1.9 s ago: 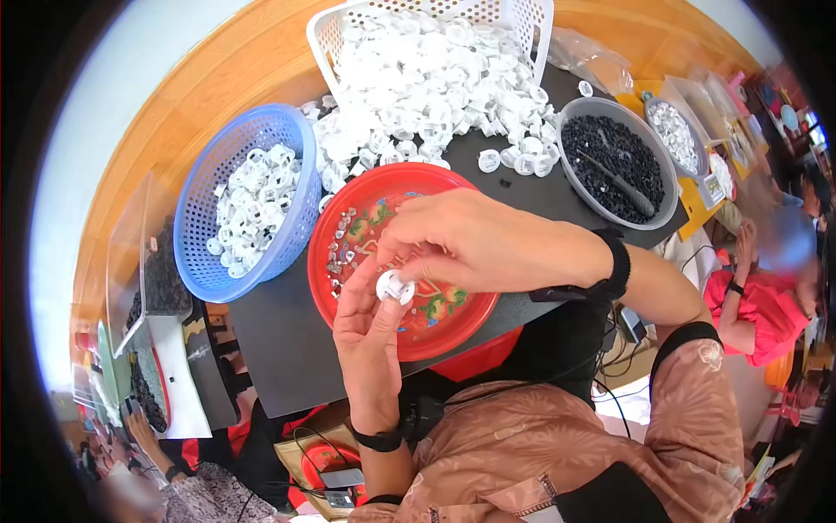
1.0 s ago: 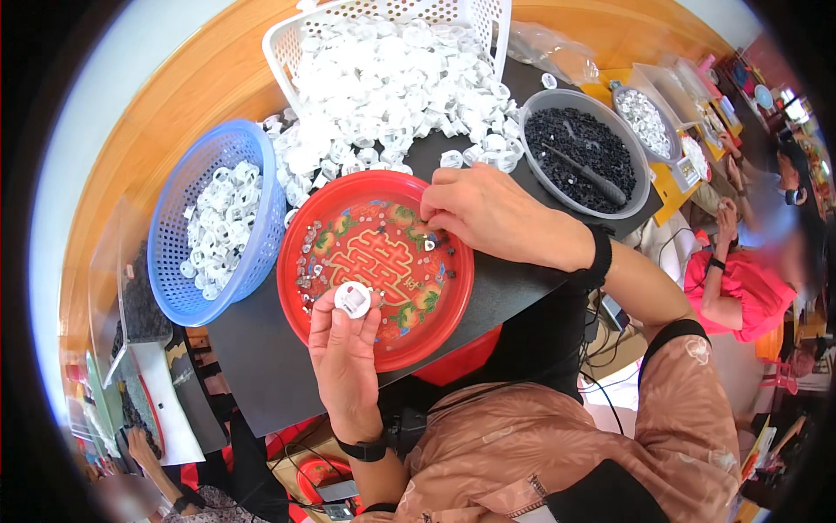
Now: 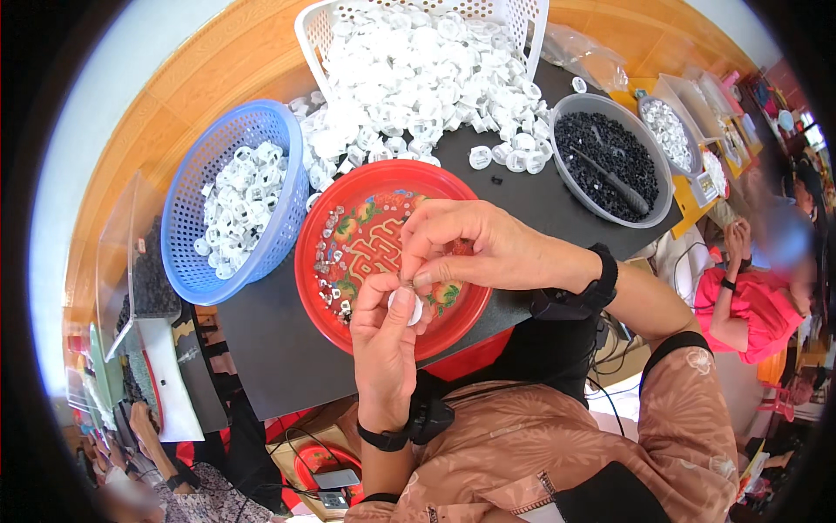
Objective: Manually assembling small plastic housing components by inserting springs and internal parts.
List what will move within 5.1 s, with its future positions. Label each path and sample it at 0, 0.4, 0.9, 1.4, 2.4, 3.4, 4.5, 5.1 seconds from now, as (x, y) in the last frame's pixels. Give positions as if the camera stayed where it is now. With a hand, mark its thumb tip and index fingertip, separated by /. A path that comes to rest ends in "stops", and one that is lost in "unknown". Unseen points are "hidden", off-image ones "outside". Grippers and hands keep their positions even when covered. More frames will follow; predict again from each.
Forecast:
round white plastic housing: (408, 307) (397, 305) (401, 280) (404, 280) (396, 287) (389, 300) (344, 305) (336, 311)
left hand: (398, 290)/(404, 277) (394, 289)/(393, 280) (383, 288)/(388, 255) (388, 290)/(390, 256) (389, 285)/(396, 262) (380, 302)/(383, 283) (335, 312)/(333, 290) (330, 316)/(329, 292)
right hand: (422, 282)/(413, 276) (420, 287)/(424, 276) (425, 285)/(424, 280) (435, 291)/(427, 283) (420, 301)/(403, 270) (427, 322)/(408, 287) (405, 470)/(405, 433) outside

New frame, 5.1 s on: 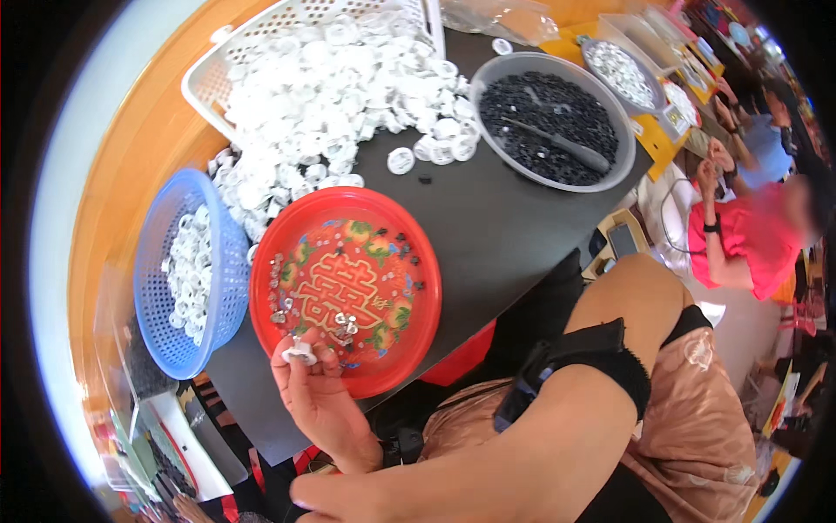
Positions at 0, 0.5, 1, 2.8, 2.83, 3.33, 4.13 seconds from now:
round white plastic housing: (299, 353) (305, 353) (312, 352) (332, 373) (332, 372) (321, 347) (347, 339)
left hand: (294, 359)/(290, 336) (298, 355)/(295, 335) (300, 356)/(295, 338) (322, 380)/(318, 360) (322, 380)/(319, 359) (337, 335)/(322, 327) (356, 328)/(354, 323)
right hand: outside (447, 375)/(423, 356) (441, 157)/(425, 150) (364, 247)/(362, 236) (364, 247)/(362, 236) (343, 312)/(351, 314) (380, 323)/(357, 323)

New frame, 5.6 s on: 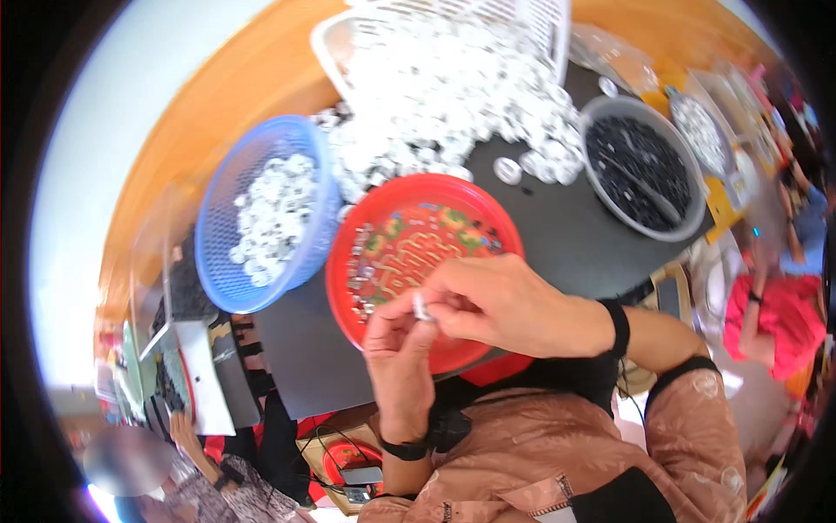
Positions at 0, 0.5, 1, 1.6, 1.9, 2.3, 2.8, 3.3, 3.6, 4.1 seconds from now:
round white plastic housing: (507, 170) (507, 170) (507, 170) (507, 170) (504, 178) (438, 293) (425, 299) (424, 296) (430, 296) (423, 303)
left hand: (429, 320)/(411, 293) (440, 319)/(422, 285) (400, 313)/(388, 277) (405, 339)/(398, 317) (406, 338)/(394, 313) (438, 318)/(408, 279) (424, 319)/(408, 286) (411, 311)/(411, 278) (416, 310)/(416, 278) (395, 308)/(407, 281)
right hand: (441, 317)/(444, 305) (444, 311)/(449, 299) (507, 261)/(504, 256) (522, 181)/(521, 167) (503, 180)/(501, 171) (447, 288)/(428, 284) (437, 294)/(427, 289) (441, 296)/(424, 286) (446, 291)/(429, 286) (443, 316)/(429, 288)

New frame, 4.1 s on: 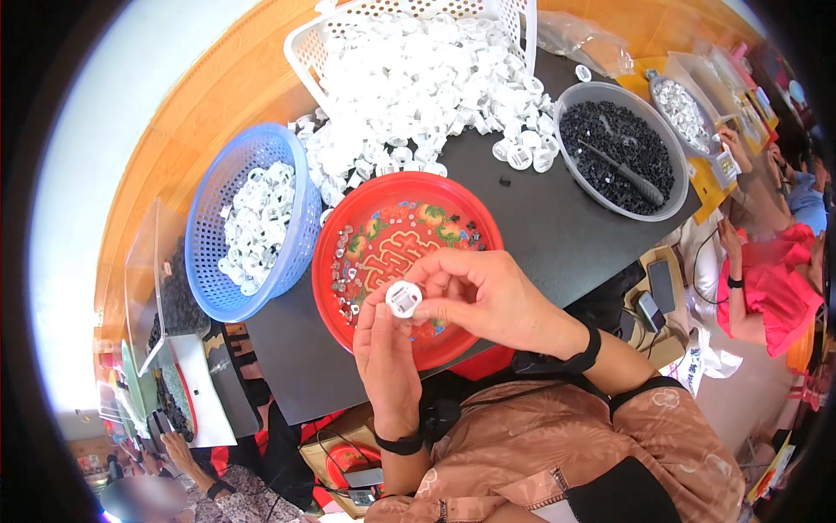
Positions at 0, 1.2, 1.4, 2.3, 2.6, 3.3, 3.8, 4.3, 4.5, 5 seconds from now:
round white plastic housing: (404, 299) (412, 294) (414, 291) (349, 308) (353, 306) (362, 302) (405, 295) (407, 309) (409, 311) (400, 286)
small metal contact: hidden hidden hidden hidden hidden hidden (387, 282) (395, 301) (399, 302) (406, 284)
left hand: (378, 306)/(388, 279) (409, 316)/(392, 283) (416, 314)/(398, 285) (338, 327)/(320, 293) (342, 325)/(331, 294) (352, 320)/(342, 293) (385, 299)/(389, 281) (379, 298)/(392, 290) (380, 299)/(391, 293) (390, 298)/(381, 264)
right hand: (424, 311)/(409, 284) (430, 307)/(406, 273) (433, 303)/(404, 261) (451, 264)/(432, 257) (420, 267)/(408, 258) (420, 248)/(424, 244) (404, 287)/(397, 281) (415, 302)/(413, 297) (417, 300)/(419, 295) (430, 284)/(432, 275)

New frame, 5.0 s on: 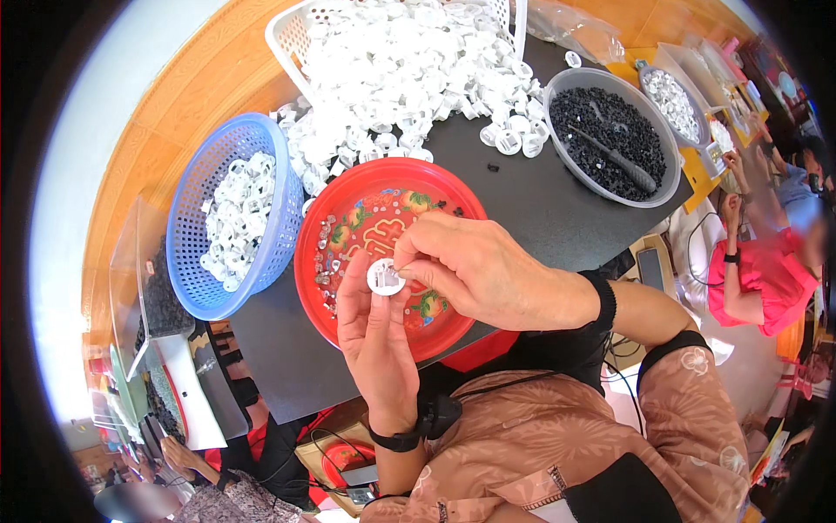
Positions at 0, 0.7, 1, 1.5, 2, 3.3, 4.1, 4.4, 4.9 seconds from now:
round white plastic housing: (385, 277) (387, 275) (392, 277) (402, 278) (397, 283) (395, 288) (376, 301) (368, 306) (331, 317)
left hand: (375, 290)/(364, 256) (383, 293)/(365, 257) (383, 294)/(369, 255) (388, 288)/(382, 253) (393, 284)/(390, 257) (394, 290)/(393, 264) (391, 302)/(387, 276) (358, 319)/(354, 294) (320, 326)/(316, 303)
right hand: (416, 274)/(418, 265) (430, 291)/(411, 280) (432, 302)/(411, 277) (422, 291)/(408, 270) (424, 288)/(406, 273) (428, 296)/(407, 280) (421, 306)/(402, 293) (441, 285)/(424, 267) (459, 210)/(453, 206)

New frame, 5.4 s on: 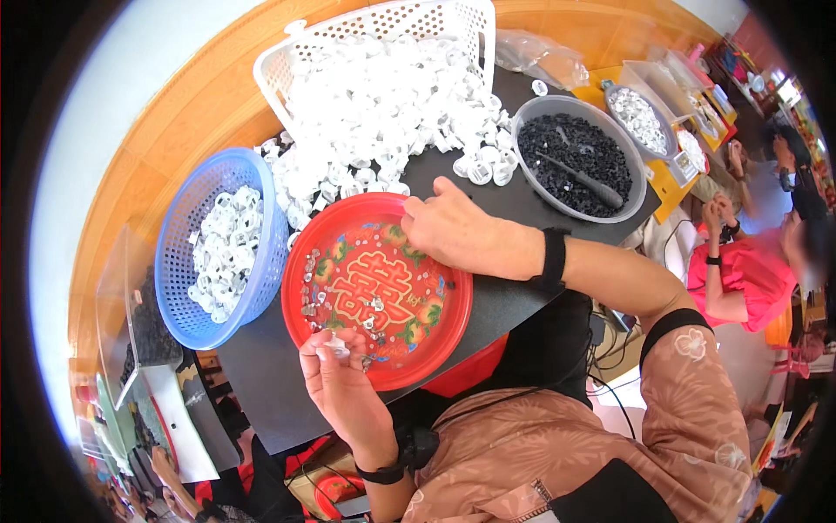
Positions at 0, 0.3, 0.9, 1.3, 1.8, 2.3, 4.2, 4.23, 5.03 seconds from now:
round white plastic housing: (336, 346) (367, 329) (384, 324) (369, 327) (377, 324) (400, 307) (410, 325) (410, 325) (408, 318)
small black plastic insert: hidden (387, 288) (387, 311) (385, 310) (396, 308) (414, 297) (401, 308) (402, 308) (407, 297)
left hand: (322, 349)/(323, 331) (372, 320)/(376, 306) (378, 316)/(387, 306) (377, 317)/(379, 306) (388, 314)/(390, 303) (379, 310)/(390, 278) (390, 317)/(390, 303) stops
right hand: (422, 240)/(424, 236) (406, 285)/(400, 276) (416, 309)/(402, 305) (419, 303)/(407, 295) (419, 308)/(412, 299) (433, 305)/(436, 294) (426, 306)/(420, 298) (426, 307)/(419, 298) (427, 302)/(422, 291)

